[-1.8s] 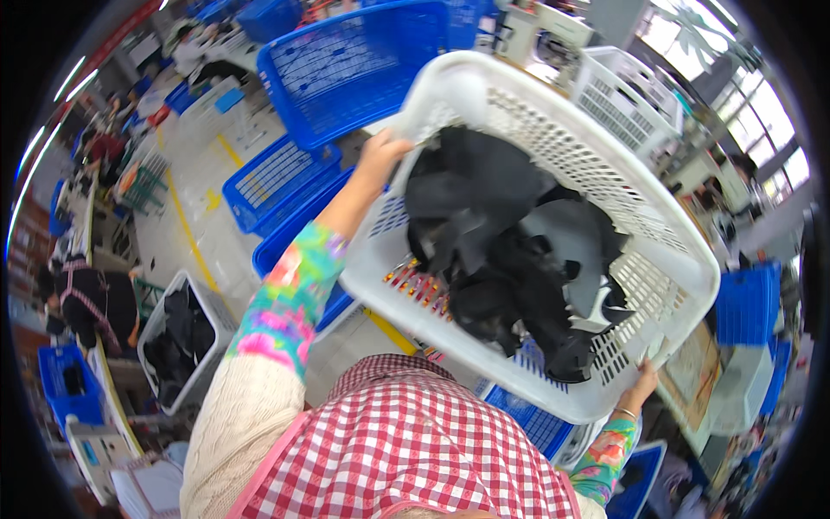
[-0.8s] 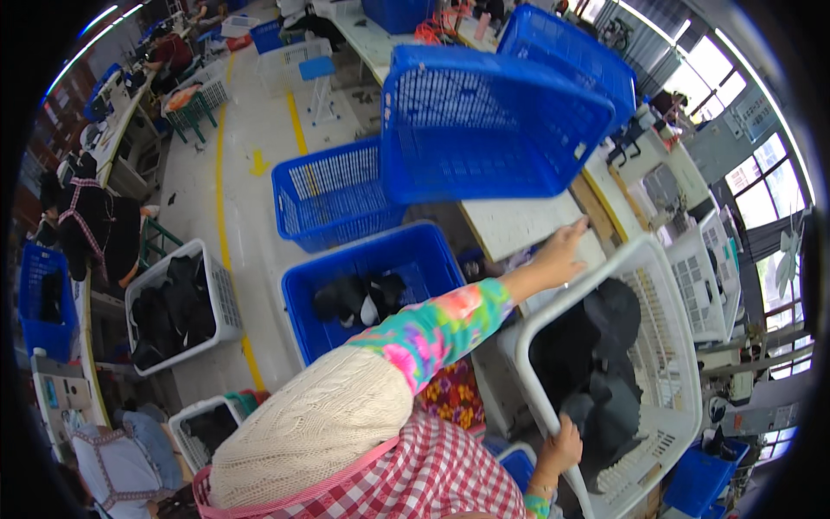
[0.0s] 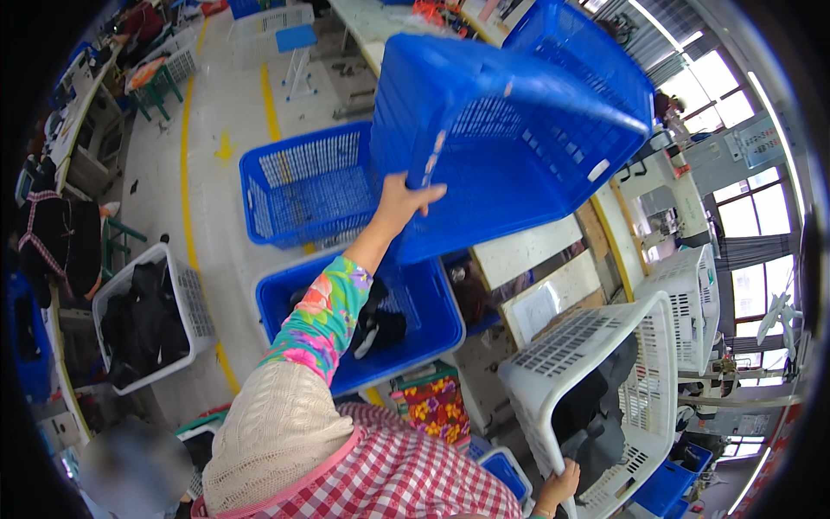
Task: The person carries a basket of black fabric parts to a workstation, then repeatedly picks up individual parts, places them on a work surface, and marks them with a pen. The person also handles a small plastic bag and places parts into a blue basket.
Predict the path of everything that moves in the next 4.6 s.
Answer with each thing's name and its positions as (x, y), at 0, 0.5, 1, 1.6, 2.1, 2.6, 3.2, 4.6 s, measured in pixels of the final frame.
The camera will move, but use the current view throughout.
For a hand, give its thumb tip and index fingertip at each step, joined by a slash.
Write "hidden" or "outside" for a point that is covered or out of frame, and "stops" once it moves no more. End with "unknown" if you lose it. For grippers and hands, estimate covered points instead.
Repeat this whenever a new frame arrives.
white plastic basket: (594, 402) (598, 402) (600, 399) (592, 409) (589, 411) (600, 396) (607, 406) (595, 325)
large empty blue basket: (499, 145) (376, 154) (255, 226) (192, 199) (280, 173) (287, 162) stops
left hand: (440, 189)/(427, 193) (244, 154)/(237, 167) (186, 132)/(194, 131) (166, 69)/(184, 73) (191, 118)/(195, 125) (325, 283)/(324, 285) (588, 350)/(584, 325) (507, 246)/(491, 252)
right hand: (560, 470)/(563, 463) (556, 470)/(561, 461) (554, 468)/(558, 462) (556, 472)/(560, 463) (556, 473)/(559, 464) (554, 472)/(556, 464) (544, 467)/(555, 459) (703, 406)/(696, 417)

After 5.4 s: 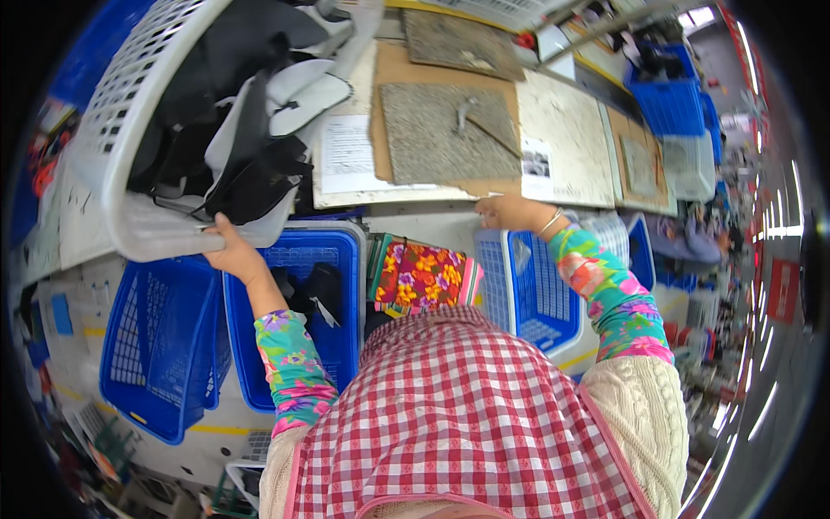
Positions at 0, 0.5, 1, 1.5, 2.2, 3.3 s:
white plastic basket: (220, 117) (241, 91) stops
hammer with wooden handle: (482, 127) (482, 127) (482, 127) (482, 127) (561, 125) (637, 174)
left hand: (221, 214)/(227, 226) (296, 272)/(276, 277) (464, 319)/(458, 313) (422, 362)/(420, 366) (404, 292)/(389, 291) (422, 307)/(404, 294)
right hand: (483, 226)/(477, 211) (509, 312)/(504, 304) (553, 260)/(552, 264) (538, 217)/(533, 215) (571, 158)/(577, 138) (639, 202)/(648, 193)

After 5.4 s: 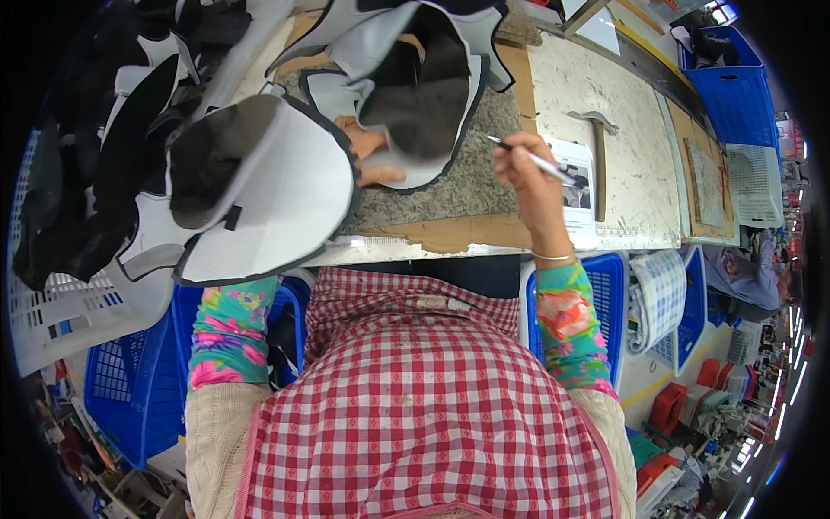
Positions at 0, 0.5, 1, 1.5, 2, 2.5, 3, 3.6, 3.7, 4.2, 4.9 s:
white pen with black tip: (534, 161) (495, 188) (495, 187) (523, 119) (645, 77) (613, 213) (522, 183) (506, 187) (503, 187) (514, 123) (582, 89)
black fabric shoe upper with grey lining: (409, 91) (409, 111) (406, 112) (408, 103) (544, 20) (598, 26) stops
black fabric shoe upper with grey lining: (253, 188) (253, 188) (253, 188) (253, 188) (187, 122) (408, 115) (407, 108) (410, 114) (409, 113) (394, 99) (547, 62)
black fabric shoe upper with grey lining: hidden hidden hidden hidden hidden (178, 178) (178, 178) (178, 178) (178, 178) (178, 178) (184, 157)
left hand: (384, 170)/(401, 131) (412, 139)/(425, 95) (411, 139)/(425, 97) (357, 287)/(377, 283) (153, 136)/(149, 136) (381, 190)/(385, 149) (439, 153)/(417, 112) (438, 156)/(418, 118) (439, 155)/(421, 116) (231, 273)/(213, 237) (186, 172)/(174, 168)
right hand: (519, 150)/(510, 141) (427, 171)/(446, 178) (426, 170)/(444, 178) (479, 101)/(489, 96) (622, 12)/(625, 14) (599, 167)/(576, 152) (468, 167)/(481, 174) (452, 171)/(469, 180) (452, 174)/(468, 183) (489, 105)/(504, 94) (620, 84)/(631, 86)

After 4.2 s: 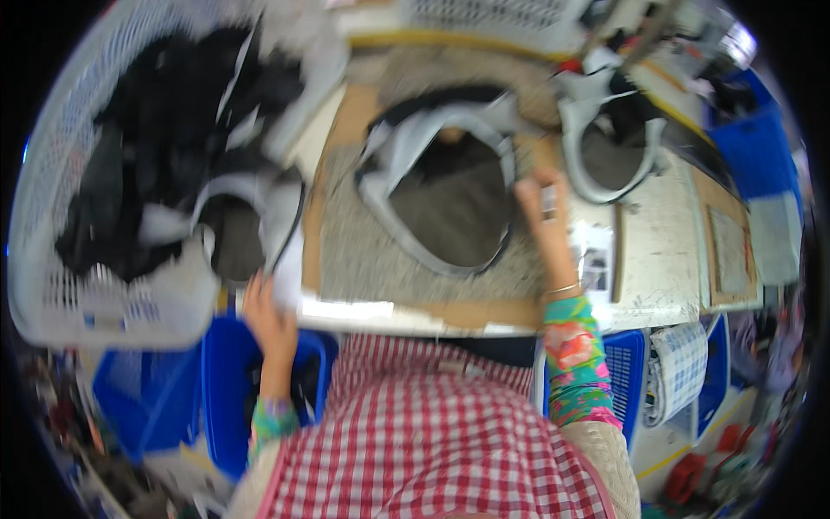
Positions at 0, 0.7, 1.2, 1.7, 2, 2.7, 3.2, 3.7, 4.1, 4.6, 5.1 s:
white pen with black tip: (549, 201) (641, 178) (596, 269) (513, 255) (494, 247) (497, 247) (515, 253) (508, 276) (503, 275) (548, 251) (475, 231)
black fabric shoe upper with grey lining: (444, 182) (579, 148) (594, 192) stops
black fabric shoe upper with grey lining: (240, 221) (251, 200) (410, 178) (409, 185) (407, 186) (410, 189) (423, 181) (565, 135) stops
black fabric shoe upper with grey lining: hidden hidden hidden hidden hidden hidden hidden (256, 79) (275, 62) (401, 158) (405, 173)
left hand: (283, 312)/(272, 278) (250, 212)/(239, 206) (438, 193)/(423, 170) (429, 238)/(438, 199) (439, 250)/(440, 201) (437, 247)/(435, 202) (376, 150)/(375, 138) (448, 25)/outside (257, 38)/(244, 30) (408, 266)/(412, 228) (422, 213)/(418, 191)
right hand: (523, 194)/(536, 182) (640, 165)/(650, 165) (599, 245)/(593, 217) (480, 245)/(486, 242) (459, 242)/(474, 250) (465, 240)/(479, 249) (481, 242)/(489, 248) (471, 268)/(482, 266) (467, 266)/(477, 265) (528, 233)/(529, 231) (437, 228)/(452, 234)

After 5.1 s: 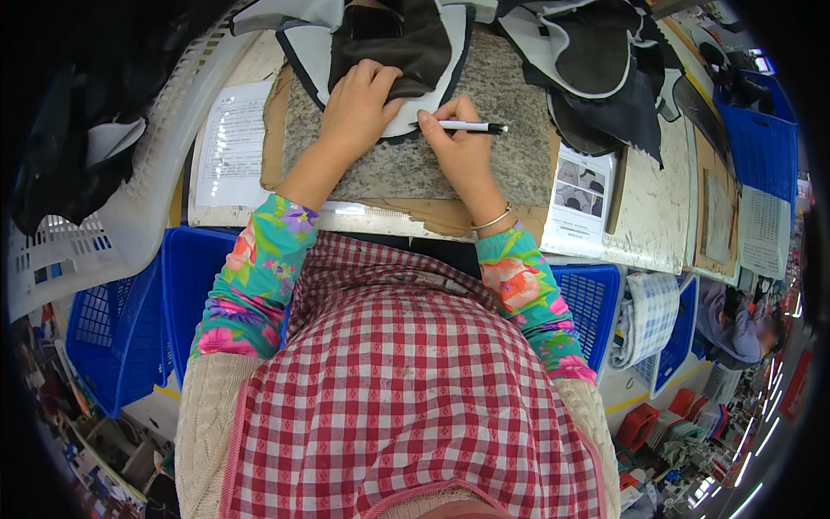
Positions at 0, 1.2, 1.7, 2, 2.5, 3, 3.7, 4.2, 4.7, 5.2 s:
white pen with black tip: (464, 126) (489, 128) (485, 132) (485, 136) (472, 140) (537, 137) (465, 141) (465, 143) (493, 144) (497, 149)
black fabric shoe upper with grey lining: (383, 58) (388, 39) (385, 37) outside outside stops
black fabric shoe upper with grey lining: hidden hidden outside outside outside outside (369, 74) (370, 76) (371, 49) (380, 19)
left hand: (400, 101)/(398, 75) outside outside unknown
right hand: (418, 118)/(436, 126) (449, 105)/(457, 114) (445, 111)/(453, 119) (442, 112)/(448, 121) (432, 121)/(442, 126) (515, 113)/(515, 116) (422, 130)/(438, 143) (421, 132)/(439, 143) (453, 124)/(465, 139) (457, 129)/(467, 143)

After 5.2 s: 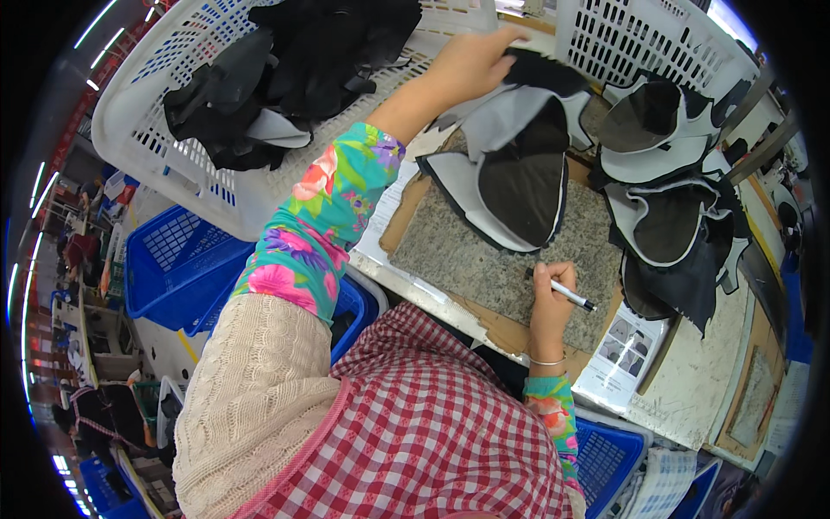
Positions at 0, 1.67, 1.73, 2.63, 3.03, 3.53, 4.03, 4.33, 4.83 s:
white pen with black tip: (565, 291) (558, 311) (556, 309) (569, 314) (559, 319) (569, 324) (564, 324) (564, 323) (568, 304)
black fabric shoe upper with grey lining: (512, 156) hidden hidden hidden (612, 107) (612, 107) (612, 107) (612, 107) hidden
black fabric shoe upper with grey lining: hidden (538, 220) (538, 222) (534, 214) (539, 218) (725, 279) stops
black fabric shoe upper with grey lining: hidden (362, 84) (362, 84) (362, 84) (362, 84) (362, 84) (366, 49) (380, 49) (450, 164)
left hand: (513, 66)/(518, 40) (520, 268)/(524, 241) (523, 265)/(525, 239) (526, 259)/(533, 233) (561, 139)/(565, 122) (585, 80)/(581, 36) (419, 41)/(410, 20) (395, 27)/(383, 25) (457, 244)/(466, 211)
right hand: (540, 264)/(545, 279) (538, 287)/(543, 298) (532, 286)/(538, 300) (543, 285)/(547, 299) (538, 293)/(544, 305) (547, 298)/(551, 308) (543, 298)/(548, 308) (543, 298)/(549, 307) (546, 279)/(547, 277)

